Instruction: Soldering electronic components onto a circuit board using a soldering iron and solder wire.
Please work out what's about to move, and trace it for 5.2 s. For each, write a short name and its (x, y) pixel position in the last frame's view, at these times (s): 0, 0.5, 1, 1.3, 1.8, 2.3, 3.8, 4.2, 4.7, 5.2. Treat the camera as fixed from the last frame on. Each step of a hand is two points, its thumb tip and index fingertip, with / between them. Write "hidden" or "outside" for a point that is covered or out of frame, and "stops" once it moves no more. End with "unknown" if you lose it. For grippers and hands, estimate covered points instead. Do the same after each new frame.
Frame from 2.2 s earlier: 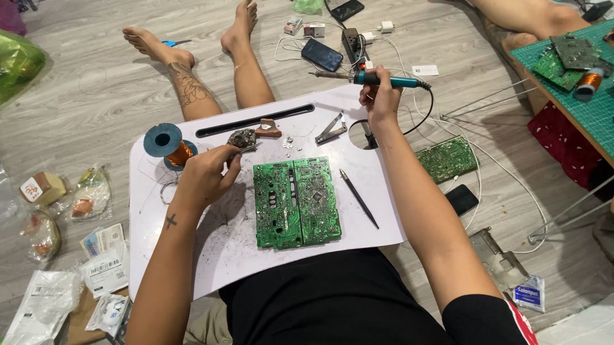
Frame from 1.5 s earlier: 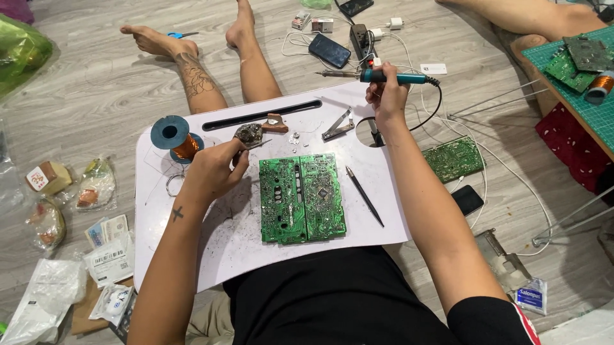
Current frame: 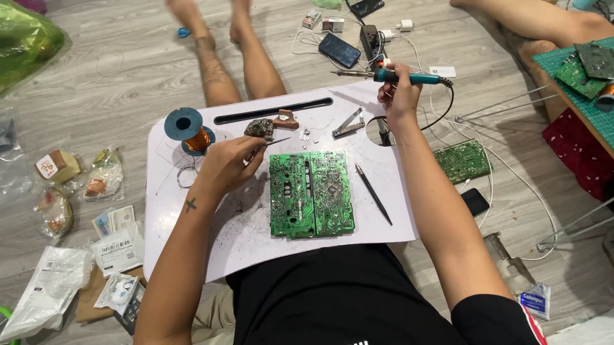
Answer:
metal tweezers: (272, 143) (275, 144) (276, 144) (277, 144) (277, 146) (278, 145) (278, 151) (280, 169) stops
left hand: (261, 149)/(264, 144) (265, 153)/(268, 144) (270, 150)/(268, 146) (270, 153)/(268, 148) (267, 154)/(270, 147) (266, 153)/(269, 145) (267, 158)/(269, 152) (273, 172)/(277, 167) stops

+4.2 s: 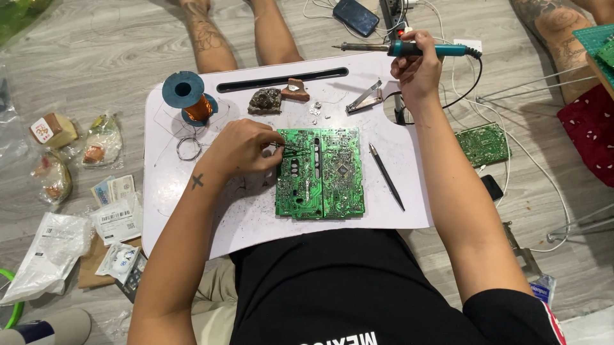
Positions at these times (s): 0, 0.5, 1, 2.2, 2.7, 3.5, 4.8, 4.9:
metal tweezers: (288, 148) (289, 149) (293, 148) (296, 155) (294, 155) (295, 154) (289, 127) (289, 124)
left hand: (280, 150)/(284, 145) (281, 150)/(284, 146) (280, 152)/(284, 146) (287, 159)/(284, 162) (284, 158)/(285, 160) (283, 157)/(273, 162) (279, 131)/(279, 128) (279, 128)/(279, 125)

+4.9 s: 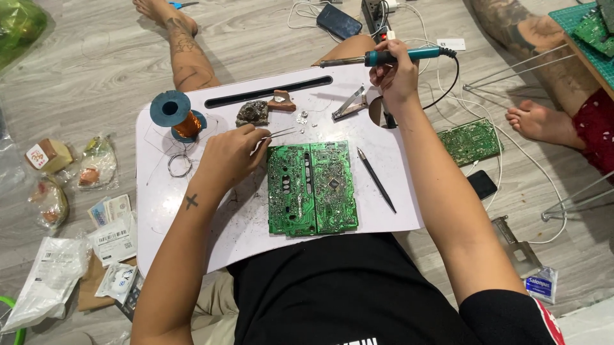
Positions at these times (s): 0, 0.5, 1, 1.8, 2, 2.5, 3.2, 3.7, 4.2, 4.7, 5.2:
teal soldering iron: (378, 58) (377, 58) (376, 59) (375, 59) (375, 59) (374, 60) (372, 60) (361, 78) (351, 86) stops
metal tweezers: (275, 134) (285, 134) (286, 133) (300, 125) (295, 125) (290, 115) (287, 123) (280, 126) stops
left hand: (266, 139)/(265, 137) (275, 141)/(272, 134) (273, 141)/(271, 139) (283, 131)/(281, 133) (284, 134)/(276, 132) (278, 126)/(277, 118) (275, 133)/(273, 129) (265, 133)/(268, 131) (265, 132)/(266, 132) (266, 136)/(266, 134) (267, 137)/(266, 134)
right hand: (394, 43)/(380, 47) (392, 43)/(378, 48) (392, 44)/(378, 50) (390, 45)/(377, 50) (391, 44)/(377, 50) (389, 45)/(376, 52) (388, 46)/(375, 52) (370, 60)/(363, 70) (357, 71)/(350, 78) stops

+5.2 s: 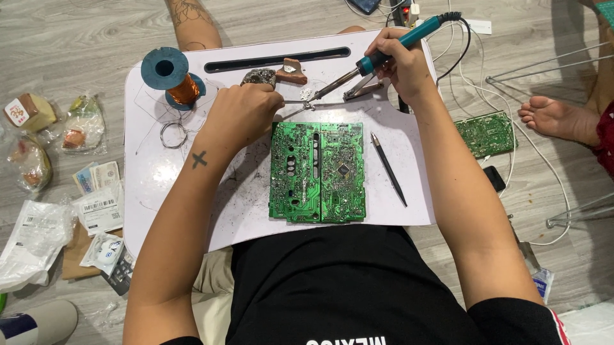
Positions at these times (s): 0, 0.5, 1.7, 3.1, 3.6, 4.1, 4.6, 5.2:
teal soldering iron: (371, 62) (370, 62) (368, 63) (368, 63) (369, 63) (370, 61) (373, 55) (377, 49)
metal tweezers: (291, 102) (291, 101) (287, 99) (287, 99) (287, 99) (286, 98) (285, 94) (281, 89)
left hand: (273, 111)/(272, 107) (275, 108)/(273, 107) (272, 104)/(267, 105) (273, 101)/(266, 105) (271, 103)/(267, 106) (269, 100)/(264, 104) (272, 102)/(263, 105) (266, 98)/(258, 103)
right hand: (381, 44)/(371, 53) (381, 44)/(371, 52) (381, 44)/(369, 53) (379, 44)/(369, 52) (379, 44)/(370, 52) (381, 44)/(370, 52) (384, 37)/(375, 45) (388, 31)/(378, 41)

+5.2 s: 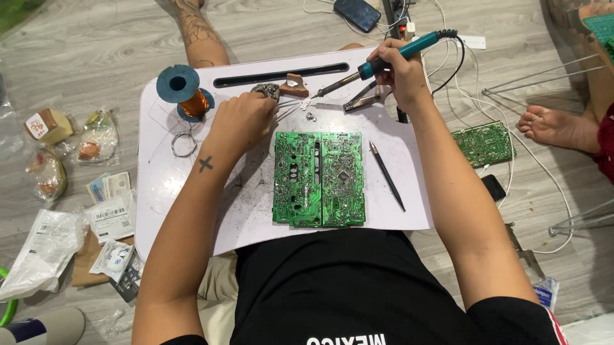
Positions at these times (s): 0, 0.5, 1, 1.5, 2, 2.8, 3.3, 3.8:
teal soldering iron: (373, 67) (377, 66) (376, 66) (376, 66) (376, 65) (378, 64) (379, 63) (409, 48)
metal tweezers: (285, 104) (289, 111) (293, 116) (291, 113) (296, 114) (283, 83) (279, 84) (294, 81)
left hand: (271, 113)/(263, 118) (274, 118)/(272, 119) (277, 123)/(275, 122) (272, 119)/(271, 121) (281, 117)/(276, 122) (272, 89)/(263, 94) (263, 83)/(256, 92) (305, 100)/(283, 70)
right hand: (382, 51)/(374, 60) (387, 51)/(377, 59) (386, 50)/(377, 59) (386, 50)/(376, 58) (386, 50)/(378, 57) (389, 47)/(381, 55) (390, 47)/(382, 55) (421, 34)/(412, 42)

